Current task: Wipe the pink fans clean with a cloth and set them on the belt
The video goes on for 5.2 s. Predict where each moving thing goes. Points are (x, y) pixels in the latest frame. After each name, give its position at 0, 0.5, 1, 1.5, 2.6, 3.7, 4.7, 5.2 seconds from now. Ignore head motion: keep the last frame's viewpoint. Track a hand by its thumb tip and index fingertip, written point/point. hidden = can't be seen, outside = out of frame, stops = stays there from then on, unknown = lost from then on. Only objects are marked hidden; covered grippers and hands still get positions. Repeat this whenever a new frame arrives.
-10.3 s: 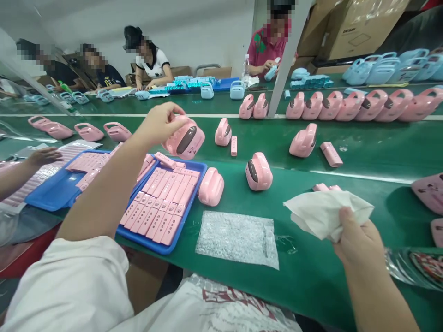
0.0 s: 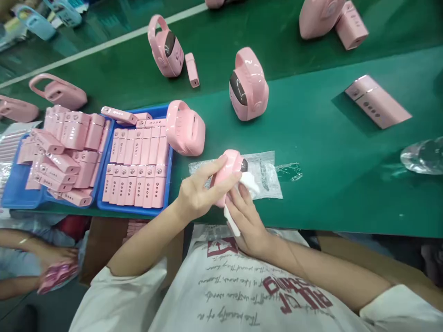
white wiping cloth: (240, 198) (268, 164) (263, 148) (240, 164) (230, 187) (286, 135) (301, 121) (264, 131)
pink fan with handle: (228, 175) (232, 177) (234, 168) (227, 170) (227, 142) (121, 50) (138, 57) (138, 57)
pink fan with handle: (248, 86) (248, 86) (248, 86) (248, 86) (248, 86) (248, 86) (240, 143) (243, 150)
left hand: (223, 180)/(242, 172) (217, 184)/(231, 170) (248, 196)/(214, 156) (249, 184)/(242, 152) (219, 153)/(243, 146) (143, 76)/(116, 65) (257, 114)/(255, 110) (248, 104)/(253, 119)
right hand: (232, 210)/(229, 185) (282, 156)/(263, 145) (254, 143)/(244, 142) (241, 178)/(224, 168) (238, 205)/(223, 211) (298, 115)/(286, 126) (308, 112)/(296, 115) (262, 154)/(251, 131)

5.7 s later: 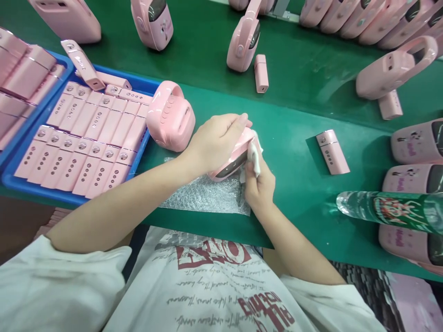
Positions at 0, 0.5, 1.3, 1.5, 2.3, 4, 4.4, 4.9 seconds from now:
white wiping cloth: (255, 155) (245, 164) (263, 158) (275, 169) (306, 165) (307, 157) hidden hidden
pink fan with handle: (233, 157) (228, 158) (234, 156) (255, 160) (268, 185) hidden outside outside
left hand: (253, 111)/(252, 132) (250, 103)/(253, 132) (231, 183)/(219, 146) (246, 189)/(239, 143) (262, 206)/(252, 170) unknown
right hand: (251, 166)/(249, 142) (234, 185)/(221, 165) (263, 153)/(254, 146) (276, 155)/(260, 149) (317, 184)/(299, 157) (300, 151)/(293, 155) unknown

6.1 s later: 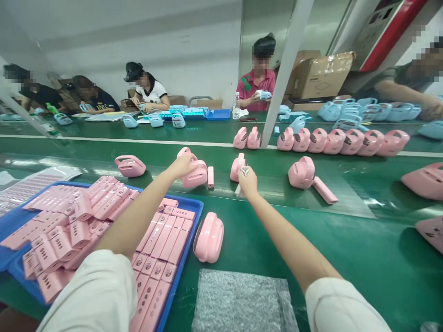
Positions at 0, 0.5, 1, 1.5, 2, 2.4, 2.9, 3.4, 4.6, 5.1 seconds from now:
white wiping cloth: (242, 177) (259, 175) (314, 285) (329, 315) (284, 259) (286, 244) (230, 228) (269, 260) (332, 259) (334, 260)
pink fan with handle: (237, 168) (250, 177) (290, 274) (299, 285) (272, 245) (267, 233) stops
pink fan with handle: (195, 174) (239, 234) (241, 280) (243, 279) (238, 236) (238, 236) (233, 237) (238, 238) stops
pink fan with handle: (130, 166) (130, 166) (130, 166) (130, 166) (130, 166) (130, 166) (130, 166) (150, 172) (301, 255) (304, 246)
pink fan with handle: (208, 237) (208, 237) (208, 237) (208, 237) (208, 237) (210, 244) (210, 222) stops
left hand: (199, 166)/(197, 165) (233, 202)/(244, 213) (261, 259)/(253, 265) (241, 248)/(239, 254) (240, 215)/(240, 219) (220, 231)/(214, 205) (220, 205)/(217, 196) (166, 160)/(162, 156) (297, 228)/(316, 233) (172, 199)/(167, 195)
right hand: (233, 171)/(236, 173) (249, 172)/(254, 175) (286, 269)/(302, 276) (304, 294)/(322, 308) (271, 246)/(283, 258) (270, 237)/(274, 235) (226, 244)/(220, 227) (252, 256)/(243, 224) (327, 242)/(331, 238) (334, 247)/(331, 240)

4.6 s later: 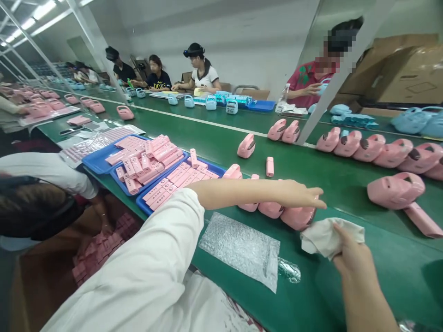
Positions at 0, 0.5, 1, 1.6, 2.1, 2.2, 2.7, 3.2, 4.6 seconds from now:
white wiping cloth: (329, 237) (329, 237) (328, 224) (308, 187) (310, 188) (358, 199) (366, 201) (368, 202) (338, 196)
pink stick with buttons: (193, 158) (194, 157) (228, 163) (283, 196) (281, 201) (298, 202) (298, 199) (291, 196) (314, 206)
left hand: (302, 199)/(320, 210) (206, 157)/(203, 154) (236, 176)/(231, 164) (275, 163)/(305, 192) (284, 166)/(306, 203) (307, 189)/(304, 209) (299, 177)/(309, 208) (299, 189)/(289, 211) (304, 204)/(304, 220)
right hand: (329, 222)/(335, 223) (333, 227)/(334, 223) (327, 206)/(334, 207) (293, 203)/(294, 186) (294, 204)/(287, 194) (362, 196)/(356, 189) (383, 199)/(372, 187) (381, 198)/(373, 189) (331, 194)/(332, 186)

